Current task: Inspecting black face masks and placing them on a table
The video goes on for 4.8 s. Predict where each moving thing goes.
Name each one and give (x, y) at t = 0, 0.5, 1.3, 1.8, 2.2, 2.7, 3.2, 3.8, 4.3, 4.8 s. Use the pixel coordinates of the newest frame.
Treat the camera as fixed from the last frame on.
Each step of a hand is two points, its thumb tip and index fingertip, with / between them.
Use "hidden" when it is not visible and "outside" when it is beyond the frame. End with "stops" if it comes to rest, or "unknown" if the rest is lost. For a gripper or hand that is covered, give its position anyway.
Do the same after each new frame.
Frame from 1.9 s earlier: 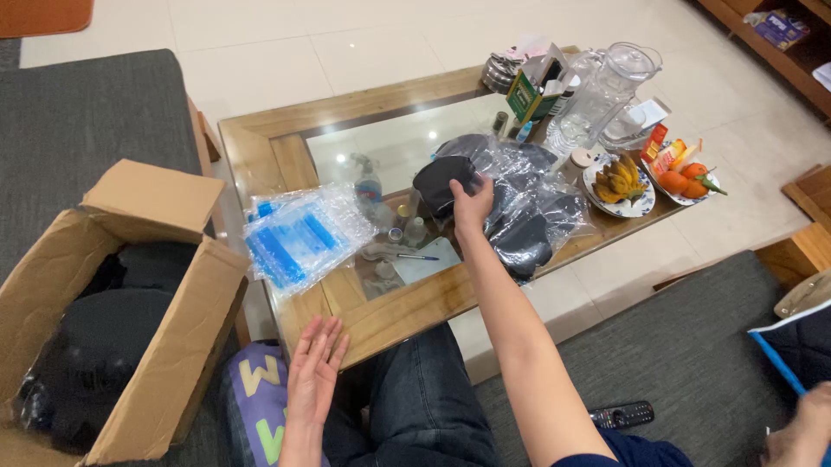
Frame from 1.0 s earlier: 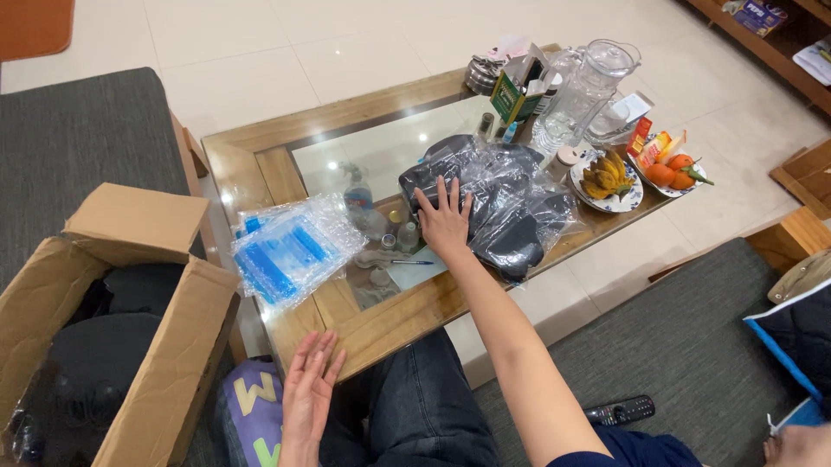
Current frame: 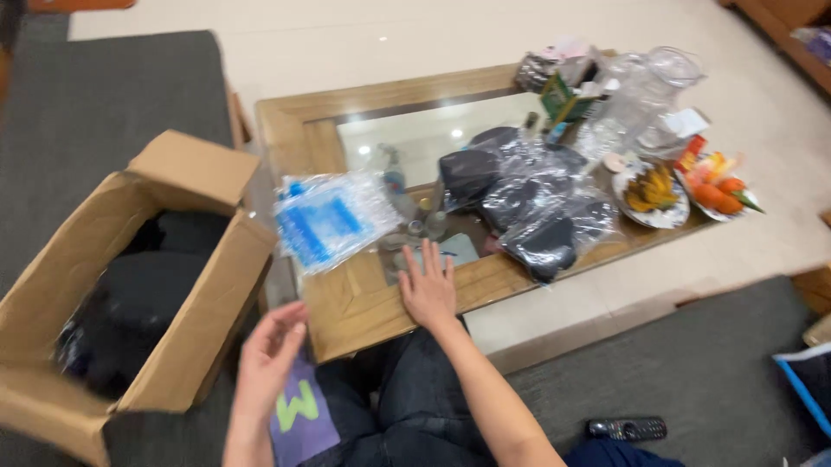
stack of black face masks: (140, 301) (140, 301) (136, 293) (25, 267) (357, 297) (372, 296) (373, 298) (366, 280) (347, 298) (343, 300)
left hand: (303, 333)/(303, 306) (44, 314)/(23, 293) (117, 286)/(64, 274) outside (345, 309)/(339, 286) (367, 318)/(363, 277) (355, 313)/(369, 281) (372, 324)/(373, 314) (358, 314)/(348, 303) (354, 313)/(349, 305)
right hand: (401, 275)/(408, 245) (381, 279)/(385, 250) (379, 279)/(385, 253) (379, 280)/(385, 255) (353, 320)/(376, 256) (376, 315)/(381, 277) (386, 314)/(380, 286) (377, 291)/(382, 275) (367, 311)/(375, 281) (369, 314)/(367, 308)

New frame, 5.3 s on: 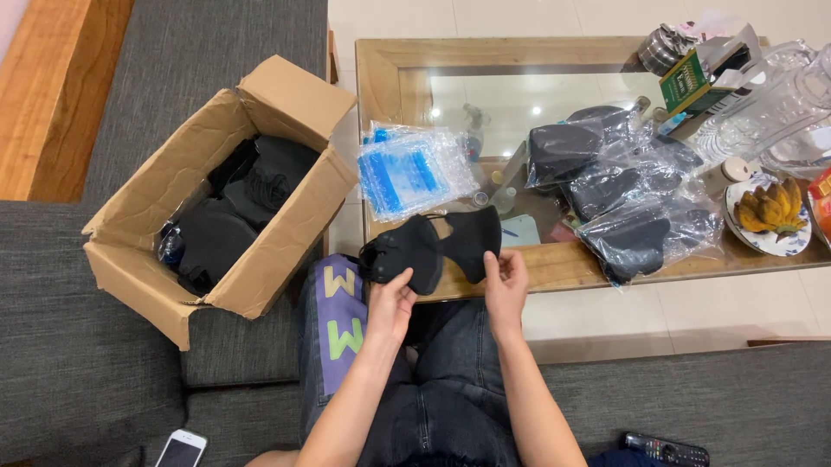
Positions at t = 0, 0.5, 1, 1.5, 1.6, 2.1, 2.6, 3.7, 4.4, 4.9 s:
stack of black face masks: (404, 254) (403, 253) (411, 256) (414, 262) (413, 263) (412, 263) (404, 263) (410, 266) stops
black face mask: hidden hidden hidden hidden hidden hidden (441, 265) (490, 243) (509, 246) (509, 246)
left hand: (412, 270)/(401, 259) (411, 268)/(397, 262) (424, 272)/(411, 262) (432, 285)/(422, 268) (430, 287)/(418, 272) (435, 285)/(420, 270) (428, 285)/(416, 272) (427, 279)/(415, 271) (426, 289)/(421, 276) (425, 289)/(420, 279)
right hand: (489, 253)/(491, 257) (506, 255)/(518, 244) (482, 258)/(494, 245) (438, 279)/(453, 246) (439, 280)/(460, 244) (442, 278)/(446, 268) (458, 275)/(466, 270) (504, 262)/(513, 248) (450, 284)/(462, 251) (452, 285)/(457, 274)

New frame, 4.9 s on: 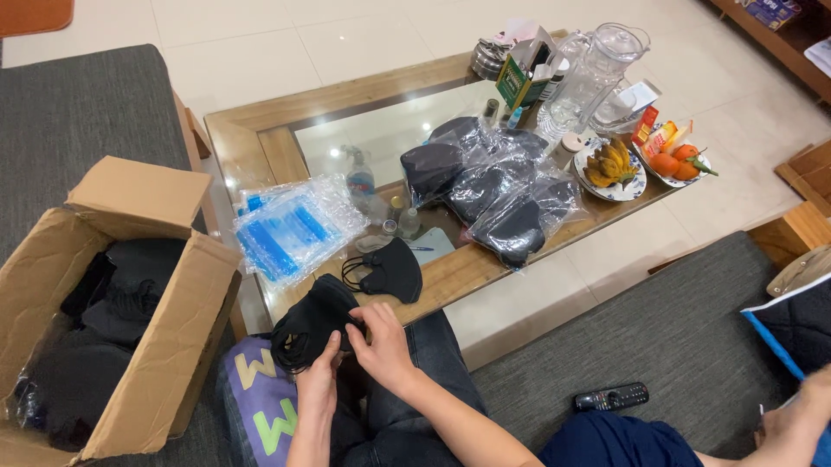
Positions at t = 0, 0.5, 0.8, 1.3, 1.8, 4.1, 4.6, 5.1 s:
black face mask: hidden hidden hidden (333, 325) (386, 272) stops
right hand: (351, 328)/(353, 316) (348, 323)/(351, 298) (347, 332)/(347, 319) (359, 323)/(357, 311) (407, 283)/(409, 274) (356, 331)/(350, 321) (369, 301)/(355, 294) (358, 312)/(349, 292)

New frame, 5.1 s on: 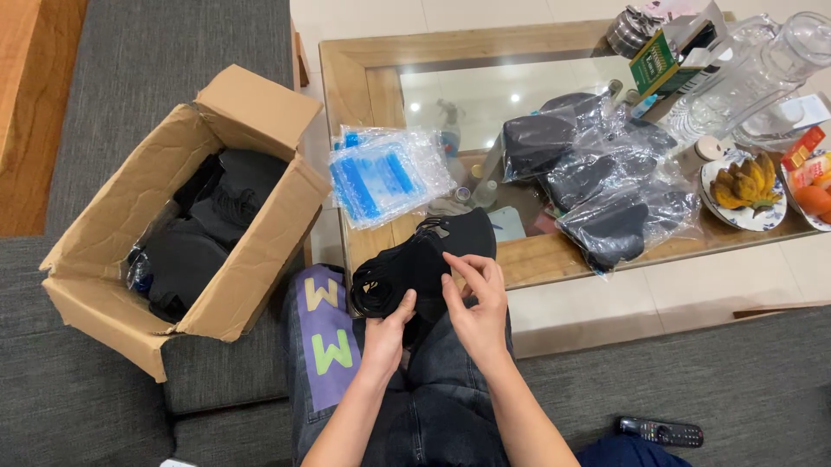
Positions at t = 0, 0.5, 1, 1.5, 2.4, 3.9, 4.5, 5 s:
black face mask: hidden (412, 266) (466, 240) (474, 243) (484, 248) (484, 248) (484, 248) hidden
black face mask: hidden hidden hidden hidden hidden hidden (424, 283) (476, 244)
left hand: (422, 287)/(410, 284) (412, 287)/(404, 280) (403, 282)/(391, 284) (401, 295)/(400, 284) (414, 304)/(416, 294) (412, 306)/(410, 299) (407, 303)/(407, 292) (401, 301)/(402, 295)
right hand: (446, 276)/(443, 254) (431, 291)/(426, 280) (483, 257)/(482, 254) (488, 264)/(504, 245) (436, 299)/(448, 257) (438, 300)/(441, 289) (453, 287)/(454, 278) (496, 261)/(499, 257)

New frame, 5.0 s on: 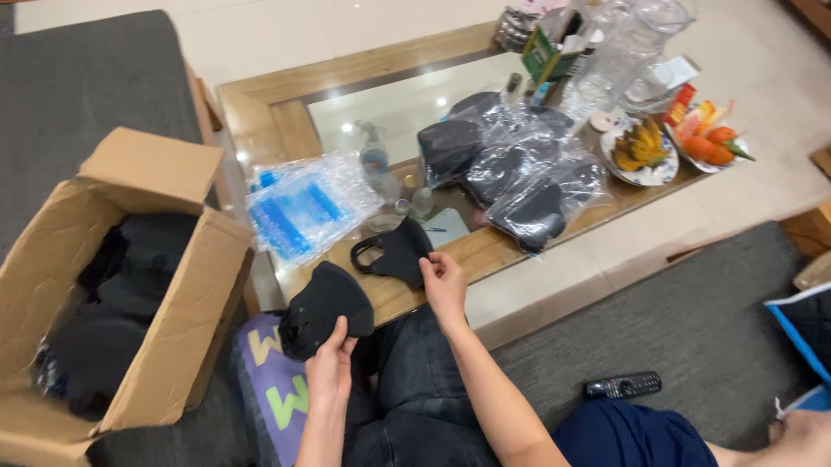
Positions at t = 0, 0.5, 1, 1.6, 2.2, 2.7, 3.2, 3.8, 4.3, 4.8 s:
black face mask: hidden hidden hidden hidden hidden (342, 308) (376, 267) (400, 254) stops
right hand: (424, 263)/(427, 258) (423, 265)/(432, 250) (420, 267)/(426, 256) (367, 317)/(377, 275) (372, 314)/(371, 293) (368, 322)/(364, 309) (400, 285)/(403, 276) (421, 267)/(428, 259) (420, 269)/(425, 257) (371, 314)/(377, 281)

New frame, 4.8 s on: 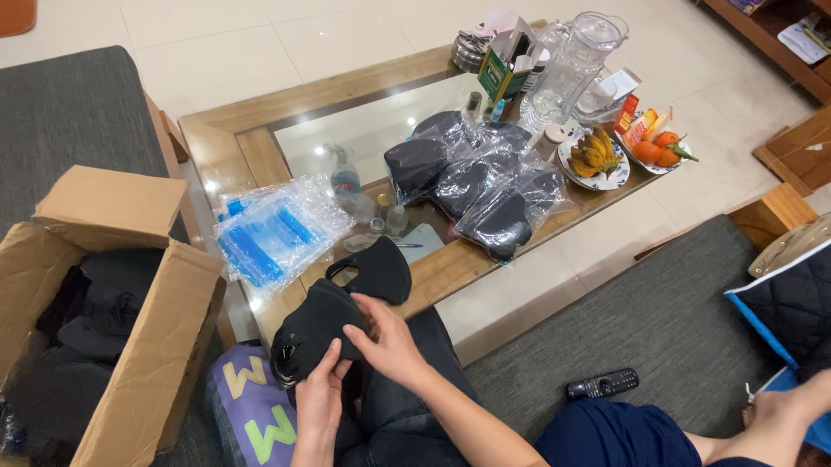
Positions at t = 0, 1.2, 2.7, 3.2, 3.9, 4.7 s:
black face mask: hidden hidden hidden hidden (330, 320) (373, 268)
left hand: (333, 348)/(336, 340) (340, 350)/(334, 334) (349, 352)/(344, 339) (341, 349)/(334, 336) (336, 345)/(326, 331) (325, 347)/(316, 334)
right hand: (351, 329)/(355, 296) (352, 323)/(352, 294) (351, 309)/(342, 293) (354, 319)/(357, 310) (363, 317)/(359, 309) (398, 274)/(404, 273)

